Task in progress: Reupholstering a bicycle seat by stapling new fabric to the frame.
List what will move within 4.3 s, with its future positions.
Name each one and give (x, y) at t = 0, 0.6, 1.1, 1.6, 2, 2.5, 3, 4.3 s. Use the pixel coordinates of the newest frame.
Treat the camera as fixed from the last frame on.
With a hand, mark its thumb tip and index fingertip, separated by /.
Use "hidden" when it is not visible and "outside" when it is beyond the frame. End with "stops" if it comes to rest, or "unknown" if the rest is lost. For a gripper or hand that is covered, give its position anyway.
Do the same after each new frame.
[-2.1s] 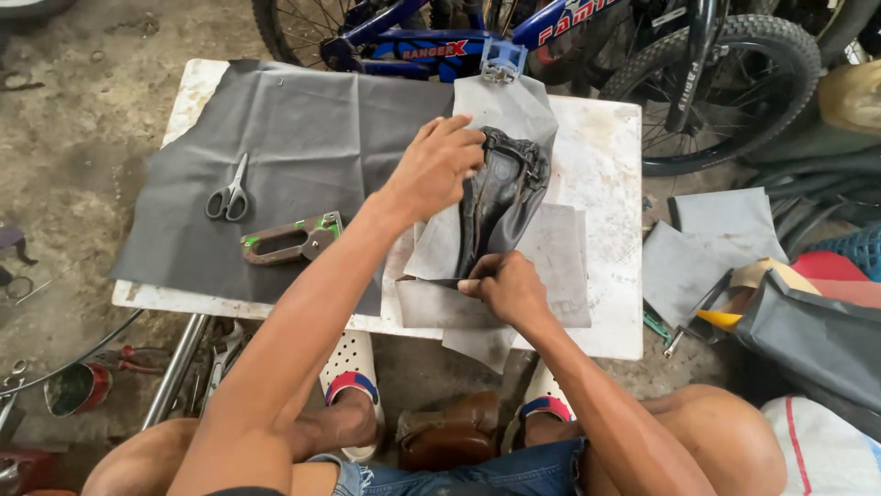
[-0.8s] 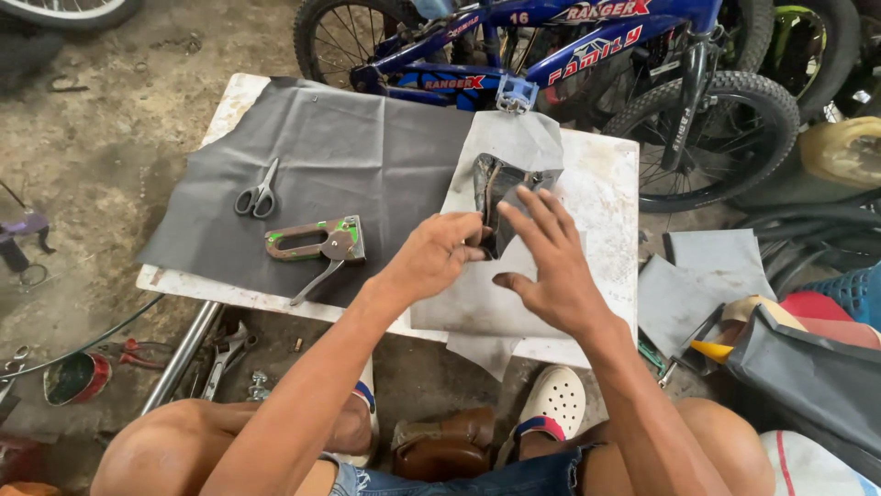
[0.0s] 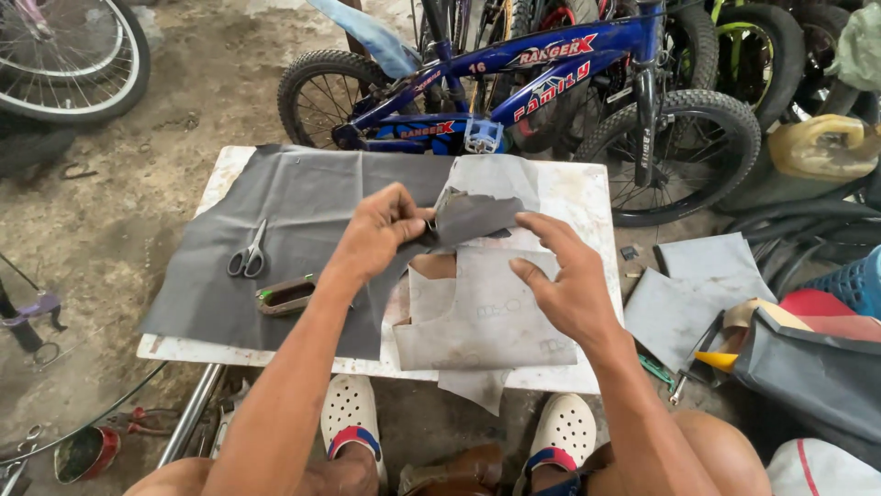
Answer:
black bicycle seat with grey fabric cover: (472, 215) (465, 246) (463, 245) (470, 246) (484, 223) stops
metal staple gun with green patches: (290, 296) (290, 296) (290, 296) (290, 296) (290, 296) (290, 296) (290, 296) (415, 328)
left hand: (422, 223)/(414, 220) (431, 323)/(440, 306) (428, 330)/(429, 327) (433, 327)/(438, 320) (442, 296)/(445, 289) (436, 290)/(451, 277) (355, 270)/(345, 259) (444, 328)/(419, 349)
right hand: (513, 264)/(518, 216) (449, 370)/(447, 320) (462, 335)/(452, 331) (460, 329)/(449, 323) (456, 302)/(454, 293) (454, 298)/(470, 235) (459, 296)/(465, 260) (461, 291)/(469, 262)

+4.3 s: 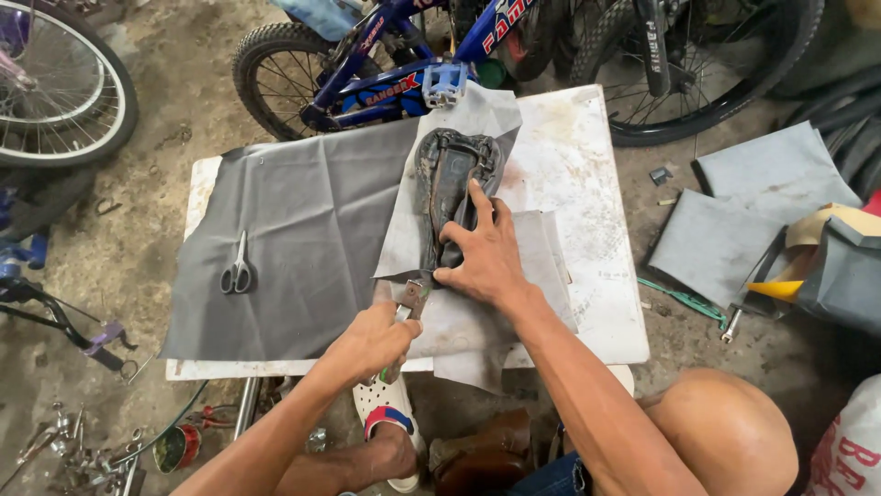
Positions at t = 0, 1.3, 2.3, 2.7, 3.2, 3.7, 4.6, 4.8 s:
black bicycle seat with grey fabric cover: (456, 190) (458, 195) (471, 185) (466, 198) (460, 212) (472, 198) (495, 204) (498, 204)
metal staple gun with green patches: (403, 320) (423, 319) (425, 325) (425, 326) (433, 332) (422, 324) (435, 357) (440, 341)
left hand: (415, 324)/(397, 347) (441, 319)/(415, 326) (450, 325)/(419, 320) (448, 325)/(420, 320) (450, 327)/(420, 324) (426, 341)/(414, 340) (438, 377)/(411, 369) (442, 358)/(418, 349)
right hand: (440, 275)/(444, 242) (487, 157)/(533, 147) (497, 187)/(472, 180) (491, 215)/(467, 201) (485, 232)/(468, 210) (481, 217)/(479, 191) (523, 201)/(497, 192) (525, 205)/(497, 195)

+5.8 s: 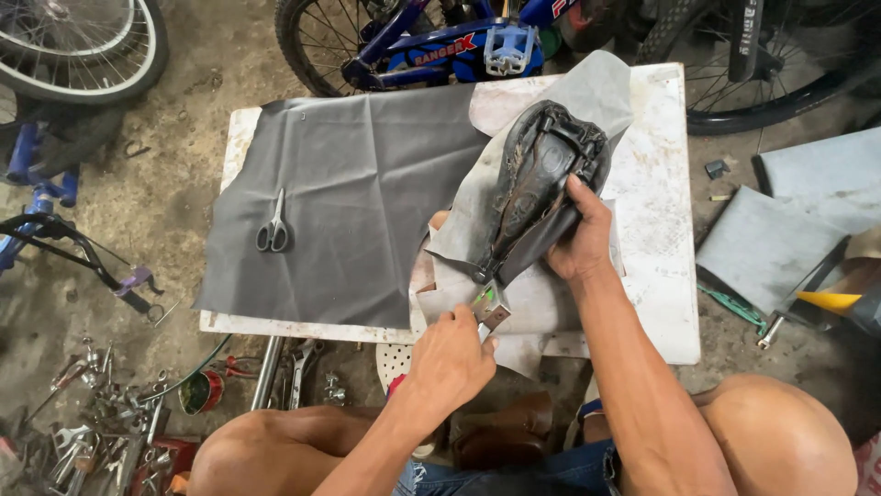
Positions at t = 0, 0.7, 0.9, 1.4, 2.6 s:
metal staple gun with green patches: (483, 317) (470, 306) (472, 301) (479, 297) (430, 315)
left hand: (493, 341)/(464, 326) (489, 317)/(456, 319) (490, 309)/(457, 316) (501, 307)/(463, 309) (452, 348)/(417, 340)

